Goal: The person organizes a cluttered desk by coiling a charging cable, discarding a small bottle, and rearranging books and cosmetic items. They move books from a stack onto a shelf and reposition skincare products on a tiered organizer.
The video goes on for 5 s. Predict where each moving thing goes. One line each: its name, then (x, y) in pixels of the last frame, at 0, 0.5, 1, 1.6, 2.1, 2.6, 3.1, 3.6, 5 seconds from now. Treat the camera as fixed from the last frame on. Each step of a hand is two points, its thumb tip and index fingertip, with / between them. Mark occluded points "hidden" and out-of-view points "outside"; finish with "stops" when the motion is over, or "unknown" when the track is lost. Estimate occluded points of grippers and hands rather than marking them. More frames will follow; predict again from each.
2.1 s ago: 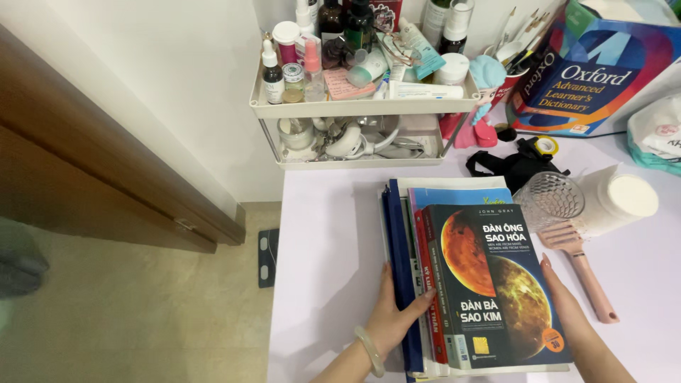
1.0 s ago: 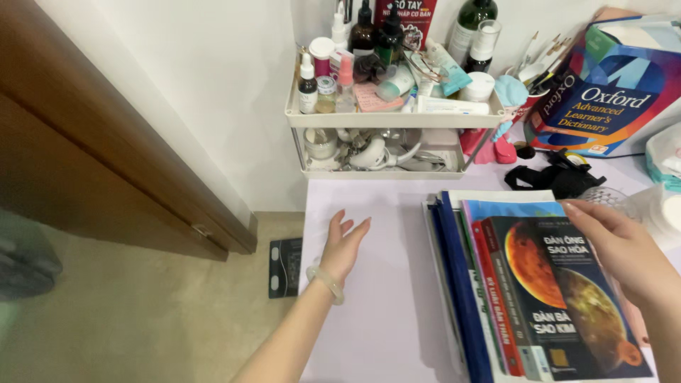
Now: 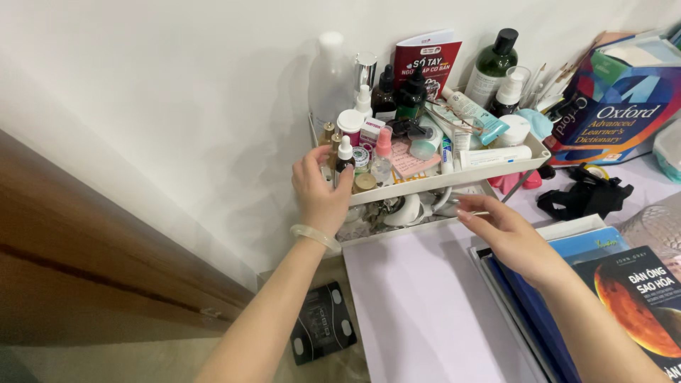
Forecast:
frosted bottle with white cap: (331, 77) (331, 77) (334, 80) (336, 80) outside (462, 183) (449, 256) (435, 224) (435, 224)
slim bottle with silver cap: (364, 74) (364, 74) (364, 74) (358, 67) (412, 1) (509, 179) (485, 240) (475, 229) (475, 229)
thin-framed eyeglasses: (451, 117) (451, 117) (451, 117) (451, 117) (451, 117) (451, 117) (451, 117) (450, 116) (654, 286)
left hand: (351, 172)/(326, 149) (338, 154)/(330, 123) (337, 119)/(319, 72) (359, 99)/(325, 56) (344, 22)/outside (468, 226)/(468, 155) (450, 282)/(457, 233) (443, 215)/(448, 158) (488, 166)/(499, 107)
right hand: (464, 218)/(458, 204) (397, 159)/(403, 148) (405, 136)/(411, 125) (372, 86)/(379, 55) (462, 5)/outside (506, 204)/(530, 181) (477, 258)/(498, 238) (448, 137)/(472, 114) (507, 118)/(562, 87)

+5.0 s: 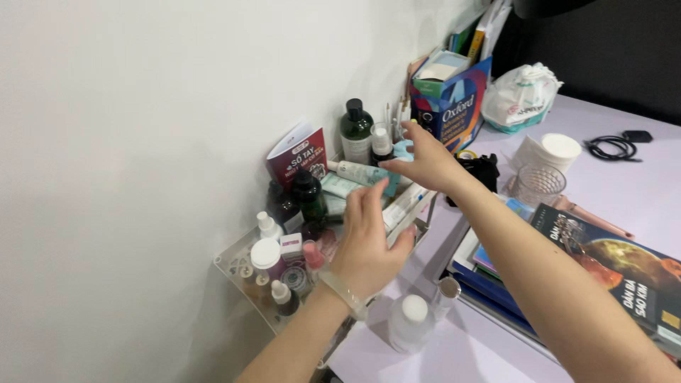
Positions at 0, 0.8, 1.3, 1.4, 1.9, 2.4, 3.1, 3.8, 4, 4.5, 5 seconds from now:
large dark green bottle: (356, 133) (361, 139) (483, 175) hidden hidden hidden (464, 317) stops
dark pump bottle with clear cap: (381, 147) (445, 139) (519, 236) (520, 260) (500, 324) stops
teal and white tube: (364, 173) (364, 173) (364, 173) (364, 173) (364, 173) (364, 173) (386, 177) (405, 134) (451, 211) (457, 332) (445, 321)
small white cream jar: (396, 167) (396, 167) (396, 167) (396, 167) (396, 167) (396, 167) (422, 164) (463, 159) (491, 228) (471, 349) (460, 359)
left hand: (409, 230)/(383, 177) (351, 127)/(358, 112) (472, 146)/(483, 119) (497, 197)/(504, 170) (481, 307)/(488, 287) (482, 316)/(484, 291) (366, 185)/(373, 157) (398, 145)/(391, 132) (451, 202)/(448, 173) (451, 335)/(443, 325) (440, 329)/(431, 314)
right hand: (385, 168)/(404, 122) (442, 134)/(466, 102) (517, 232)/(545, 197) (518, 258)/(541, 227) (497, 331)/(507, 302) (501, 343)/(493, 300) (410, 180)/(387, 159) (453, 174)/(459, 132) (477, 243)/(478, 193) (465, 357)/(466, 320) (467, 340)/(464, 312)

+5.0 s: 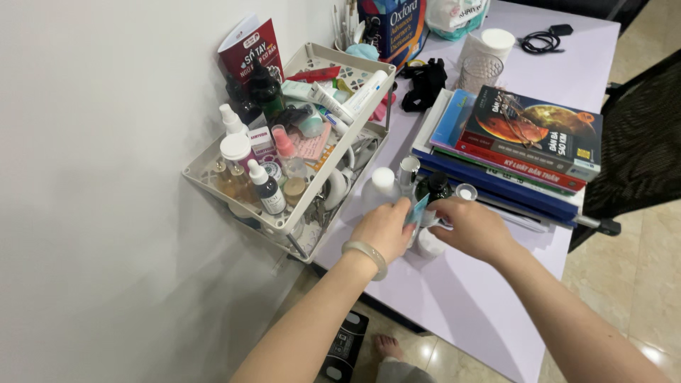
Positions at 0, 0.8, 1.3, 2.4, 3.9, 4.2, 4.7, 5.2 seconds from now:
teal and white tube: (416, 215) (405, 243) stops
white tube with blue label: (365, 93) (361, 111) (359, 100) (325, 69) outside (508, 16) (561, 141) (553, 251)
mint green tube: (301, 91) (301, 91) (301, 91) (325, 86) outside (469, 15) (523, 130) (528, 235)
small white tube: (331, 103) (331, 103) (345, 122) (302, 89) (349, 101) (372, 97) (392, 121) (415, 148)
white lip balm stick: hidden hidden hidden hidden hidden (349, 30) (448, 113) (480, 240)
red and white ointment tube: hidden hidden hidden hidden (341, 22) (417, 59) (471, 161) (492, 240)
red and gold sachet: (315, 74) (315, 74) (315, 74) (352, 118) (379, 49) (471, 80) (529, 190) (516, 287)
left hand: (412, 224)/(403, 213) (385, 167)/(381, 154) (327, 117)/(331, 108) (299, 78)/(289, 84) (343, 120)/(334, 108) (361, 57)/(348, 55) (461, 140)/(449, 132) (484, 263)/(470, 251)
right hand: (436, 230)/(432, 209) (374, 121)/(357, 105) (371, 113)/(357, 104) (334, 110)/(328, 95) (377, 18)/outside (460, 54)/(461, 36) (512, 151)/(514, 127) (519, 242)/(521, 229)

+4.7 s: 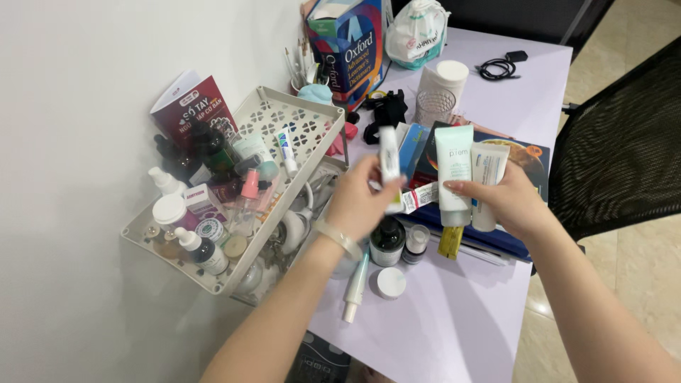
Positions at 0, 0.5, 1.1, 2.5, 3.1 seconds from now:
white tube with blue label: (487, 184) (501, 281) (485, 348) hidden hidden
mint green tube: (454, 173) (477, 266) (447, 284) hidden hidden
small white tube: (344, 157) (366, 184) (366, 184) hidden hidden
white lip balm stick: (388, 154) (437, 270) hidden hidden hidden
red and white ointment tube: (417, 197) (448, 269) hidden hidden hidden
red and gold sachet: (451, 240) (458, 322) (464, 301) hidden hidden
left hand: (402, 180)/(391, 172) (440, 293)/(429, 280) (446, 315)/(444, 285) (228, 202)/(198, 180) (222, 205)/(202, 186)
right hand: (453, 188)/(456, 163) (472, 271)/(475, 257) (455, 284)/(470, 255) (282, 205)/(268, 168) (292, 174)/(287, 147)

